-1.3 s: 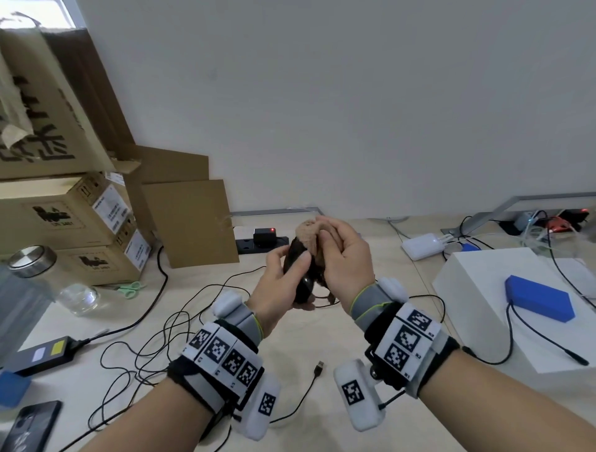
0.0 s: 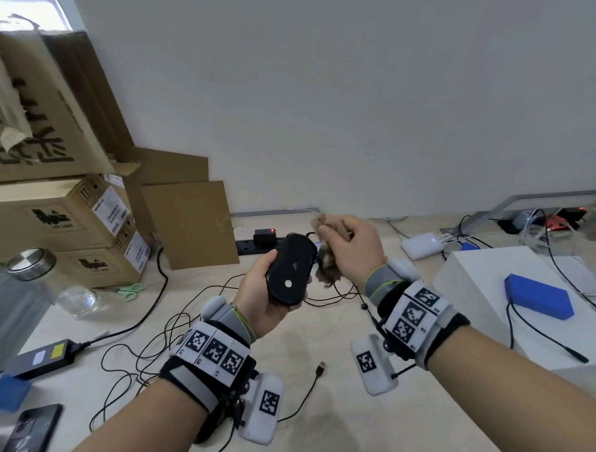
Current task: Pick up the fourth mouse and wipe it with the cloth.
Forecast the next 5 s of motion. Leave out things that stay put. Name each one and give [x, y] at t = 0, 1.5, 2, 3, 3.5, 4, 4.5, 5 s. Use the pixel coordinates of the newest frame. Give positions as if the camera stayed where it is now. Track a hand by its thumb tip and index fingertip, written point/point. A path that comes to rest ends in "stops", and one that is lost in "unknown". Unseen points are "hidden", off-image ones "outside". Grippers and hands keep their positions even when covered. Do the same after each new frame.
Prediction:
black wired mouse: [292, 268] [288, 276] [290, 256] [293, 270] [295, 270] [295, 266] [303, 274] [312, 270]
brown cloth: [326, 253] [285, 249] [276, 278] [308, 228] [337, 239] [291, 253] [306, 233] [335, 275]
left hand: [277, 252]/[304, 262] [280, 247]/[299, 252] [278, 251]/[282, 263] [282, 252]/[307, 257] [295, 256]/[301, 255] [263, 230]/[317, 249] [268, 229]/[323, 248] [310, 243]/[323, 259]
right hand: [317, 227]/[320, 228] [294, 269]/[285, 261] [276, 288]/[269, 276] [312, 229]/[308, 221] [332, 225]/[331, 221] [306, 267]/[297, 263] [320, 239]/[306, 230] [331, 230]/[319, 228]

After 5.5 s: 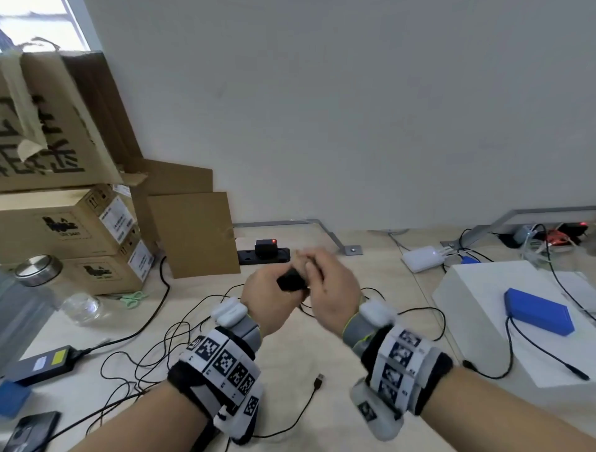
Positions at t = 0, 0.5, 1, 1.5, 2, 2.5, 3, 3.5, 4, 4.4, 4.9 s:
black wired mouse: [292, 279] [296, 273] [300, 267] [292, 275] [287, 259] [292, 269] [281, 279] [282, 277] [285, 266] [293, 252] [302, 286]
brown cloth: [300, 258] [276, 270] [339, 239] [313, 247] [322, 247] [313, 268] [278, 264] [291, 244] [317, 241] [311, 282] [328, 287]
left hand: [306, 288]/[310, 281] [280, 263]/[297, 272] [295, 274]/[288, 251] [255, 247]/[293, 254] [285, 258]/[282, 248] [278, 256]/[292, 279] [272, 251]/[301, 274] [258, 246]/[297, 273] [271, 249]/[304, 267] [278, 240]/[304, 248] [309, 305]/[303, 273]
right hand: [309, 266]/[297, 259] [290, 281]/[275, 270] [352, 235]/[342, 227] [320, 248]/[308, 239] [331, 244]/[320, 234] [324, 244]/[315, 230] [295, 279]/[279, 261] [306, 248]/[290, 234] [327, 230]/[316, 221] [309, 255]/[310, 248] [335, 260]/[319, 264]

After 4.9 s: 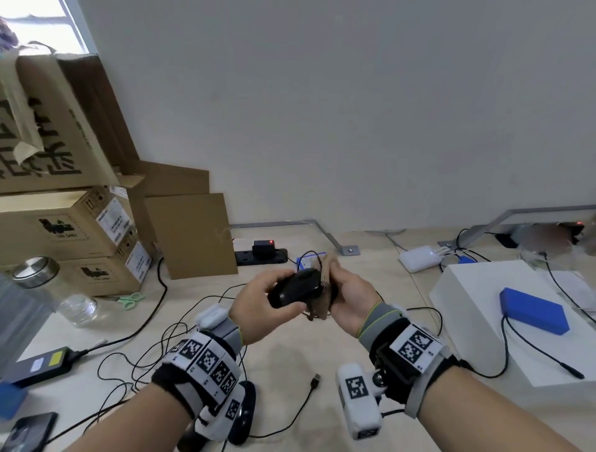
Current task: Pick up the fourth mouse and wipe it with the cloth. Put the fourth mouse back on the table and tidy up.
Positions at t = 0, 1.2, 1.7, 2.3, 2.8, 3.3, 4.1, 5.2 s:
black wired mouse: [296, 288] [332, 423] [322, 445] stops
brown cloth: [322, 289] [364, 287] [367, 296] [361, 288] [357, 246] [348, 276] [336, 277] [338, 268]
left hand: [303, 306]/[298, 275] [339, 449]/[331, 409] [359, 393]/[338, 366] [332, 326]/[332, 331] [299, 364]/[301, 348] [321, 301]/[317, 311] [330, 289]/[327, 298] [305, 343]/[298, 347]
right hand: [329, 261]/[314, 266] [355, 266]/[351, 274] [357, 271]/[350, 275] [351, 259]/[347, 265] [351, 220]/[346, 225] [344, 251]/[339, 255] [330, 248]/[326, 252] [332, 240]/[327, 248]

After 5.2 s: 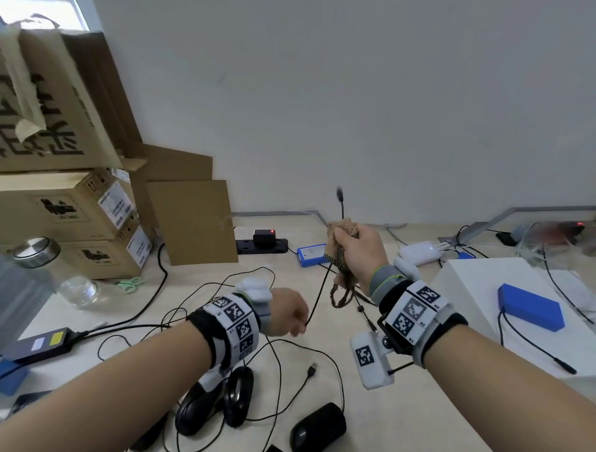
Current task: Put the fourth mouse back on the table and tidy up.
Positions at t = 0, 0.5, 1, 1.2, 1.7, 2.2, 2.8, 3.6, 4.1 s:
brown cloth: [341, 256] [327, 268] [330, 286] [339, 283] [326, 279] [329, 278] [311, 277] [314, 314] [314, 323]
left hand: [305, 328]/[298, 333] [317, 257]/[317, 264] [314, 264]/[317, 268] [294, 257]/[307, 265] [311, 273]/[319, 284] [324, 267]/[330, 289] [298, 258]/[297, 271] [272, 309]/[269, 314] [302, 303]/[304, 299]
right hand: [336, 228]/[331, 236] [322, 243]/[319, 250] [327, 256]/[324, 272] [346, 248]/[338, 265] [323, 248]/[321, 260] [338, 253]/[327, 258] [322, 242]/[307, 256] [336, 284]/[313, 290] [314, 319]/[320, 316]

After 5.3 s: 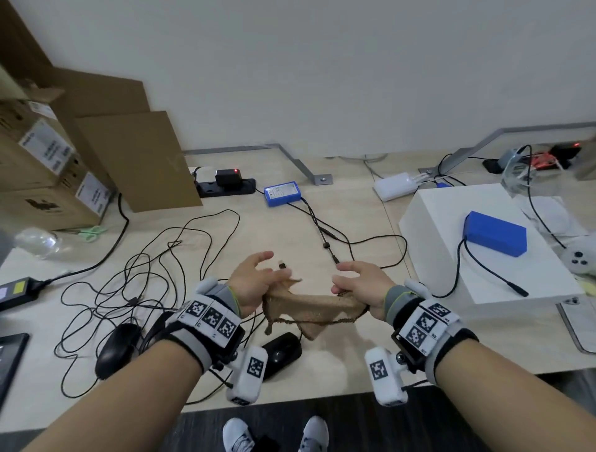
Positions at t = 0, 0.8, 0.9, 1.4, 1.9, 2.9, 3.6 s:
black wired mouse: [280, 354] [280, 354] [280, 354] [280, 354] [280, 354] [265, 321] [250, 312]
brown cloth: [310, 309] [306, 287] [311, 278] [316, 292] [350, 319] [354, 327] [354, 327]
black wired mouse: [157, 330] [157, 330] [157, 330] [157, 330] [157, 330] [150, 341] [162, 320]
glossy black wired mouse: [197, 330] [197, 330] [197, 330] [197, 330] [197, 330] [200, 319] [195, 330]
left hand: [288, 273]/[275, 255] [279, 253]/[285, 237] [290, 276]/[286, 253] [310, 275]/[302, 290] [287, 308]/[290, 311] [204, 325]/[195, 310] [130, 348]/[113, 335]
right hand: [333, 278]/[337, 269] [344, 275]/[330, 264] [333, 266]/[332, 263] [316, 271]/[318, 294] [360, 300]/[362, 307] [258, 346]/[269, 306] [201, 350]/[200, 319]

